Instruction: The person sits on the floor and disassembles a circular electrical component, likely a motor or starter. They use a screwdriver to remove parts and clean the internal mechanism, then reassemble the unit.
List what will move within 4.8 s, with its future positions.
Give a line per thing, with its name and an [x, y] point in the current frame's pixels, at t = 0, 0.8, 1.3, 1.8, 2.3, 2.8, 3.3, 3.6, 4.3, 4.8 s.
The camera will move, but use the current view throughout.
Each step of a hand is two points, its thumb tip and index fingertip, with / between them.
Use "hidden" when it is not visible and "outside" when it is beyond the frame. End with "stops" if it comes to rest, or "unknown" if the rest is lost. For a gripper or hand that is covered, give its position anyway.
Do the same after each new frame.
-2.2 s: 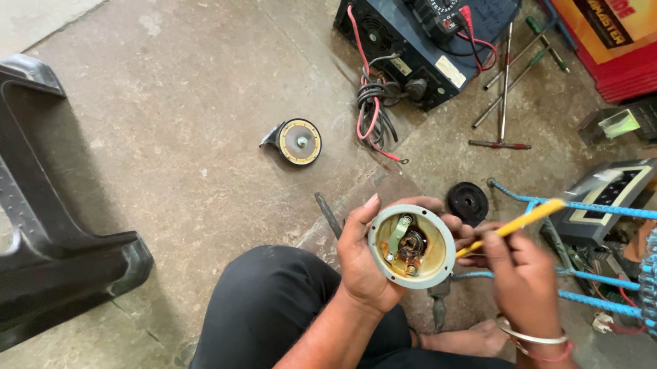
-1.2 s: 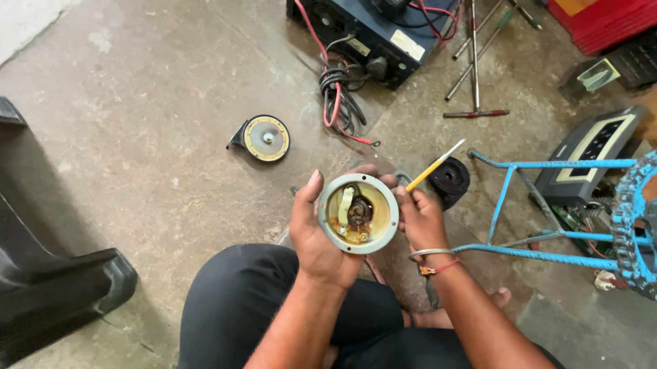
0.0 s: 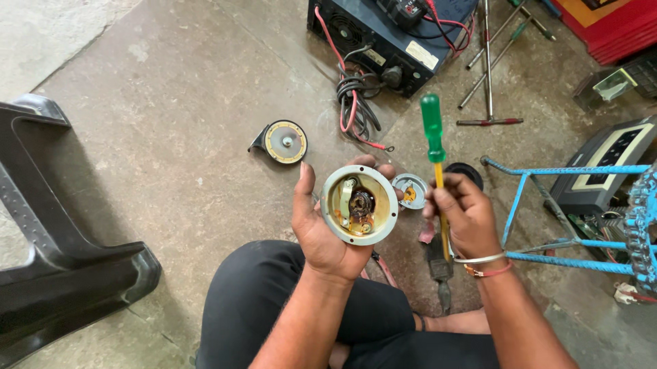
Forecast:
round metal horn housing with coil: [359, 205] [352, 201] [346, 192] [370, 167] [361, 169] [324, 152] [315, 149] [340, 143] [351, 138] [385, 160]
yellow screwdriver shaft: [441, 205] [445, 254] [452, 259] [476, 236] [459, 158] [402, 224] [401, 224] [411, 223] [438, 211] [444, 217]
green screwdriver handle: [432, 127] [387, 194] [367, 224] [361, 222] [355, 219] stops
left hand: [300, 169]/[367, 159] [294, 169]/[360, 155] [293, 165]/[347, 139] [356, 181]/[358, 142] [331, 158]/[358, 153] [292, 152]/[325, 138] [281, 151]/[316, 132] [318, 148]/[330, 133] [336, 147]/[341, 132] [413, 183]/[385, 144]
right hand: [440, 190]/[434, 181] [380, 222]/[390, 227] [381, 239]/[405, 248] [476, 209]/[474, 211] [481, 230]/[491, 239] [442, 256]/[440, 238] [445, 262]/[436, 247] [452, 257]/[443, 263] [473, 231]/[484, 224] [444, 232]/[457, 221]

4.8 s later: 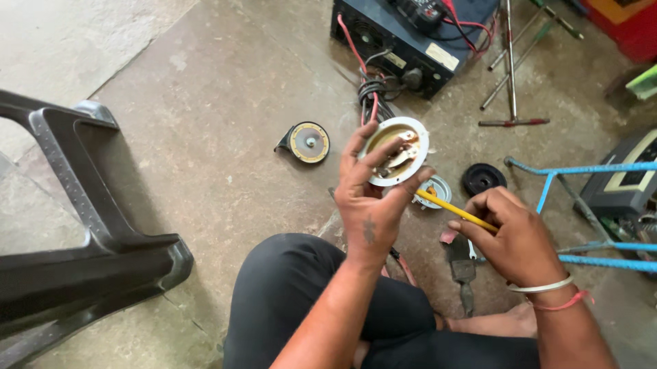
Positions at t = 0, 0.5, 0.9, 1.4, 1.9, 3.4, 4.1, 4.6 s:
round metal horn housing with coil: [395, 152] [344, 140] [353, 140] [367, 142] [383, 148] [363, 143] [338, 150] [348, 158]
yellow screwdriver shaft: [457, 211] [425, 202] [428, 201] [440, 201] [446, 201] [465, 178] [403, 232] [403, 228]
left hand: [421, 172]/[396, 137] [323, 149]/[349, 132] [337, 148]/[356, 131] [387, 164]/[372, 125] [411, 178]/[370, 118] [367, 161]/[330, 116] [296, 149]/[318, 122] [312, 137]/[335, 128]
right hand: [456, 225]/[470, 215] [450, 225]/[445, 222] [453, 223]/[451, 216] [460, 221]/[463, 211] [455, 219]/[456, 212] [484, 210]/[479, 199] [430, 281]/[425, 239] [434, 275]/[423, 241]

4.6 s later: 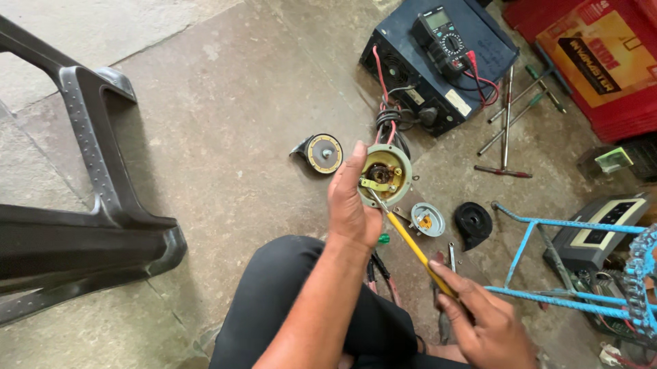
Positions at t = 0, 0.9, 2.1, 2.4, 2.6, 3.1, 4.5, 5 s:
round metal horn housing with coil: [383, 175] [362, 172] [346, 170] [344, 169] [344, 169] [338, 170] [362, 178] [372, 187]
yellow screwdriver shaft: [418, 251] [392, 247] [365, 241] [363, 241] [361, 241] [363, 243] [425, 257] [440, 268]
left hand: [354, 150]/[375, 146] [336, 141]/[364, 140] [310, 141]/[334, 139] [306, 142]/[332, 140] [304, 142]/[330, 140] [297, 144]/[323, 137] [337, 150]/[350, 137] [344, 153]/[369, 150]
right hand: [442, 300]/[438, 266] [418, 298]/[411, 260] [374, 283]/[378, 254] [367, 285]/[374, 256] [364, 286]/[371, 256] [371, 287]/[374, 255] [463, 313]/[449, 274] [475, 319]/[463, 279]

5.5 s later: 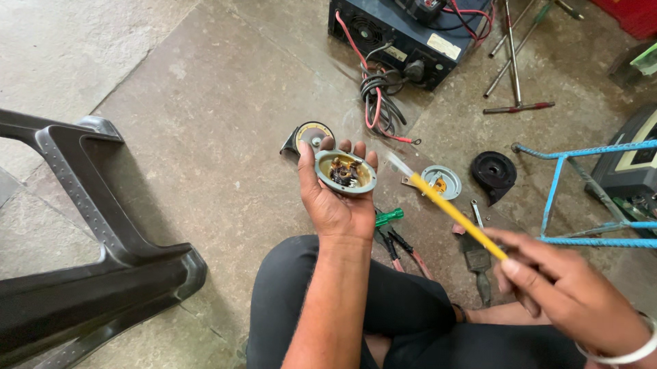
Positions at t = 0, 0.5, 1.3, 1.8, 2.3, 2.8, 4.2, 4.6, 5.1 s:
round metal horn housing with coil: [345, 172] [358, 178] [423, 219] [387, 181] [394, 177] [384, 182] [383, 180] [379, 183] [379, 188]
yellow screwdriver shaft: [462, 219] [511, 181] [463, 203] [470, 184] [422, 209] [429, 203] [438, 255] stops
left hand: [300, 150]/[329, 141] [312, 150]/[348, 141] [370, 184]/[437, 174] [344, 156]/[378, 140] [367, 156]/[381, 140] [345, 155]/[382, 142] [356, 169]/[373, 143] [351, 171]/[370, 144] [352, 176]/[369, 151]
right hand: [508, 267]/[491, 237] [512, 231]/[501, 202] [424, 242]/[422, 229] [447, 206]/[445, 207] [412, 226]/[420, 230] [422, 219]/[424, 225] [467, 285]/[453, 283] [457, 282]/[444, 282] [460, 284]/[453, 281]

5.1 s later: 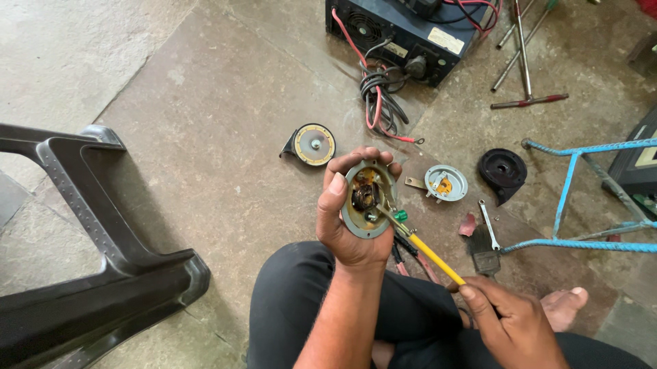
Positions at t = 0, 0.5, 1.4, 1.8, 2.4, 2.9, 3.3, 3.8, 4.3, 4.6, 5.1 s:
round metal horn housing with coil: [368, 198] [359, 194] [368, 196] [364, 193] [367, 195] [371, 199] [361, 194] [349, 195] [351, 198] [354, 191] [324, 184]
yellow screwdriver shaft: [438, 260] [434, 262] [434, 257] [429, 256] [440, 260] [437, 260] [425, 255] [407, 250] [408, 244] [406, 238] [391, 237]
left hand: [339, 187]/[357, 159] [325, 182]/[345, 152] [336, 177]/[355, 157] [334, 175]/[348, 155] [340, 177]/[355, 154] [345, 181]/[362, 159] [331, 178]/[346, 157] [324, 181]/[332, 159] [331, 184]/[338, 162] [333, 173]/[346, 151] [293, 169]/[305, 148]
right hand: [464, 290]/[457, 285] [460, 293]/[447, 293] [461, 290]/[447, 292] [457, 287]/[442, 294] [472, 291]/[456, 297] [468, 289]/[453, 298] [450, 287]/[433, 291] [429, 282]/[413, 289] [427, 276]/[412, 274] [423, 269]/[412, 272] [409, 266]/[396, 272]

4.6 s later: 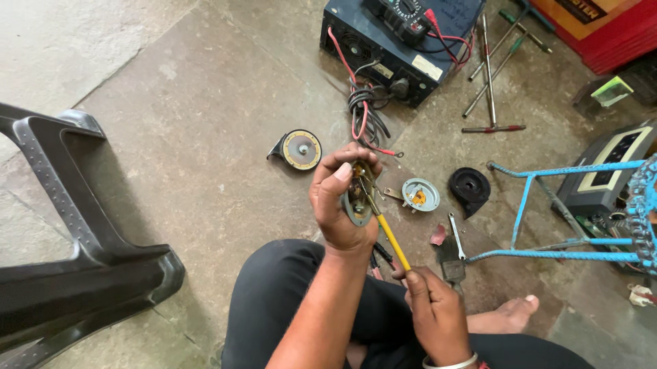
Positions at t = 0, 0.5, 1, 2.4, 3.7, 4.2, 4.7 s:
round metal horn housing with coil: [358, 192] [327, 185] [337, 187] [329, 189] [332, 186] [367, 195] [379, 203]
yellow screwdriver shaft: [394, 244] [380, 242] [398, 247] [376, 246] [383, 244] [415, 262] [410, 264]
left hand: [340, 174]/[353, 154] [299, 168]/[310, 150] [317, 170]/[325, 149] [304, 173]/[316, 155] [309, 167]/[324, 145] [340, 158]/[369, 159] [359, 161]/[384, 169]
right hand: [410, 273]/[399, 277] [396, 271]/[382, 277] [420, 276]/[409, 279] [391, 276]/[375, 281] [403, 275]/[390, 286] [446, 291]/[441, 289] [441, 296]/[435, 293]

